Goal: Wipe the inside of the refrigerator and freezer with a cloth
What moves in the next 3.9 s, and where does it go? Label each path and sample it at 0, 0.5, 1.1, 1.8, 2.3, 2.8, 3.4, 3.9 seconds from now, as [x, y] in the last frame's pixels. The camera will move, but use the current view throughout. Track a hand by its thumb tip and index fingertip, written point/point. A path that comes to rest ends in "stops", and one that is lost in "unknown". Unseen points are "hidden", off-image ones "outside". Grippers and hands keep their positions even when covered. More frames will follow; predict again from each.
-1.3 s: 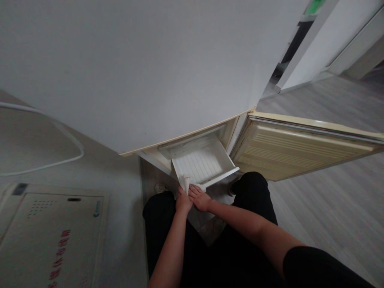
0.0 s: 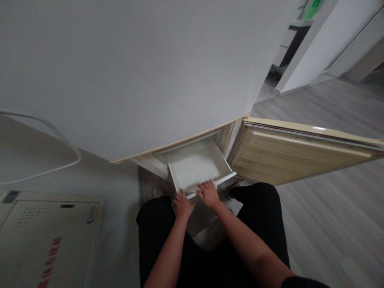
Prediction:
white plastic freezer drawer: [199, 168] [199, 169] [200, 169] [199, 165] [194, 149] stops
white cloth: [203, 188] [222, 176] [183, 194] [226, 166] [209, 173] [205, 189] [201, 199] [202, 196]
left hand: [192, 201]/[180, 190] [209, 202]/[211, 194] [189, 199]/[189, 200] [195, 174]/[198, 173] [190, 154]/[189, 154] [214, 185]/[211, 179] [198, 179]/[202, 183] [199, 180]/[203, 181]
right hand: [198, 191]/[198, 187] [222, 177]/[225, 170] [187, 202]/[181, 197] [234, 167]/[231, 170] [217, 174]/[217, 179] [212, 178]/[213, 185] [204, 187]/[206, 179] unknown

